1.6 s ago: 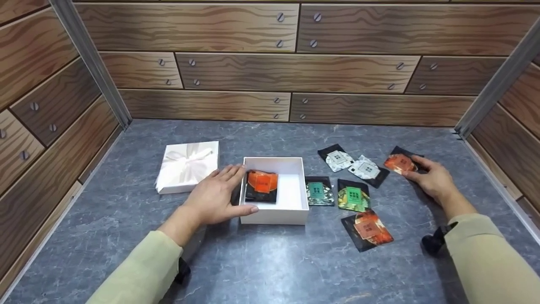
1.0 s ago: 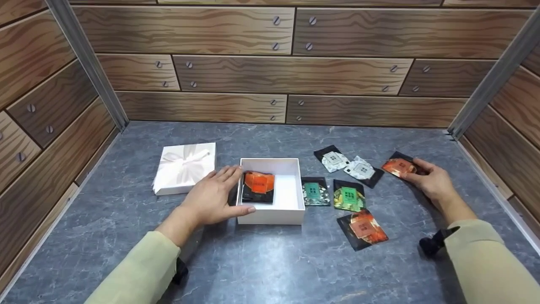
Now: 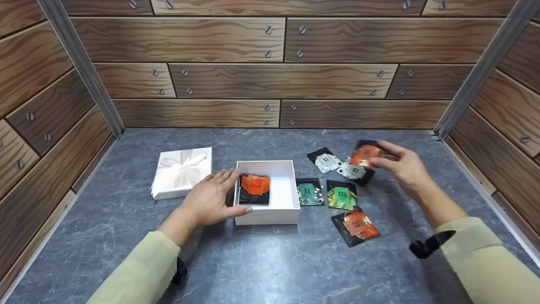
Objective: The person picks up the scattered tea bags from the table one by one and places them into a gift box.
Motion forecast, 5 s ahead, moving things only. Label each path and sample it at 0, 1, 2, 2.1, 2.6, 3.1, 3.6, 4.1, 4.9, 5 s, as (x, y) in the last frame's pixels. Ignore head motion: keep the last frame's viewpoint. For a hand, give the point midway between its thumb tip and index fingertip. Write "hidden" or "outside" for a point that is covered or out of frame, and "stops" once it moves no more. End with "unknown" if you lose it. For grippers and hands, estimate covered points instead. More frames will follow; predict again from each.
red and black tea bag: (365, 155) (263, 174) (252, 187) stops
right hand: (378, 155) (276, 173) (264, 184) (264, 184) (263, 184) (271, 176) (316, 152) (367, 153) (365, 168) (363, 168)

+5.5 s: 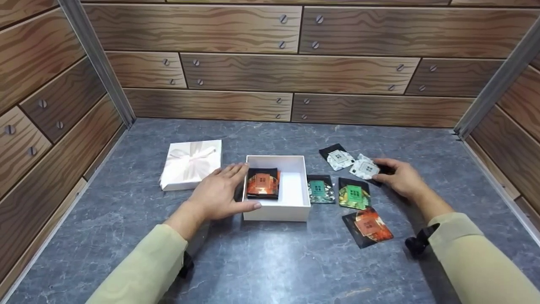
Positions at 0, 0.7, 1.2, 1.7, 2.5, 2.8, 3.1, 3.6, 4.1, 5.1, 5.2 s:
white and black tea bag: (366, 169) (377, 175) (382, 176) (385, 177) (383, 176) (383, 172) (381, 161) (339, 150) (285, 163) (260, 177) (260, 177)
right hand: (377, 171) (389, 175) (391, 177) (394, 177) (393, 178) (396, 175) (394, 167) (353, 158) (300, 168) (272, 179) (272, 179)

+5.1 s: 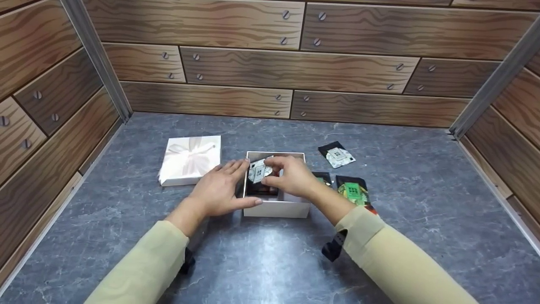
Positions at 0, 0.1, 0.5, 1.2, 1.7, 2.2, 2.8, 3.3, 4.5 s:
right hand: (272, 175) (272, 176) (272, 176) (291, 167) (351, 159) (378, 183) (367, 188) stops

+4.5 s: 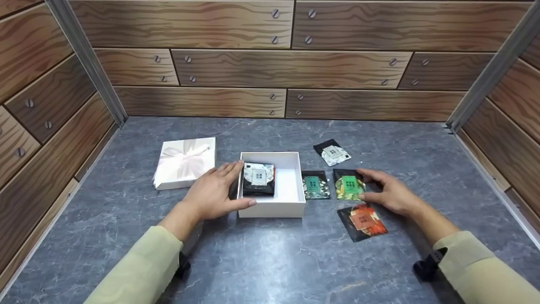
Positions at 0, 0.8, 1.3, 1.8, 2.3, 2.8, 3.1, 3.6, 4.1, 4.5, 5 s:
green and black tea bag: (349, 184) (349, 184) (354, 180) (352, 183) (351, 185) (356, 184) (351, 174) (300, 158) (263, 168) (258, 173) (256, 176)
right hand: (363, 185) (364, 184) (367, 181) (368, 183) (366, 184) (369, 182) (365, 172) (316, 159) (279, 166) (272, 171) (270, 175)

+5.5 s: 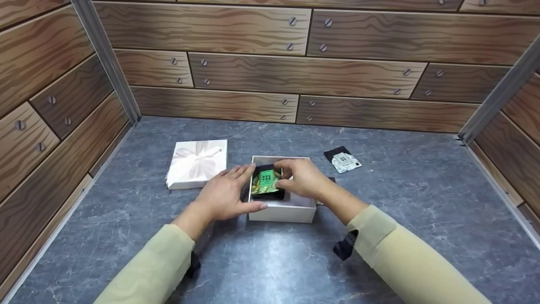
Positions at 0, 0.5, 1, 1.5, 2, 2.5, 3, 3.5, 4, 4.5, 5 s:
red and black tea bag: (371, 231) (371, 231) (371, 231) (371, 231) (371, 231) (371, 231) (370, 228) (371, 224) (372, 219) (365, 207) (363, 199)
right hand: (283, 178) (291, 172) (336, 164) (373, 202) (374, 216) (371, 219) (370, 218) (368, 215) (370, 208) (377, 196) (373, 195)

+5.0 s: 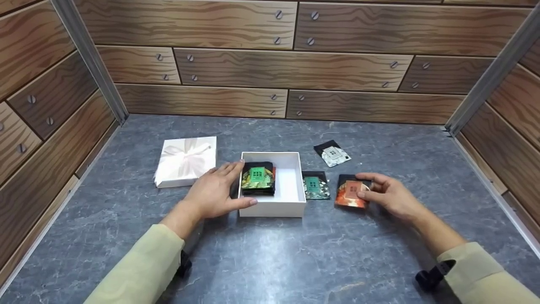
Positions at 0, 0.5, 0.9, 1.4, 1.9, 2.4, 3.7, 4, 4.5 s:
red and black tea bag: (353, 192) (337, 171) (313, 159) (277, 162) (260, 170) (257, 173) stops
right hand: (362, 188) (348, 173) (326, 160) (288, 161) (273, 167) (270, 169) (290, 152) (323, 144) (338, 167)

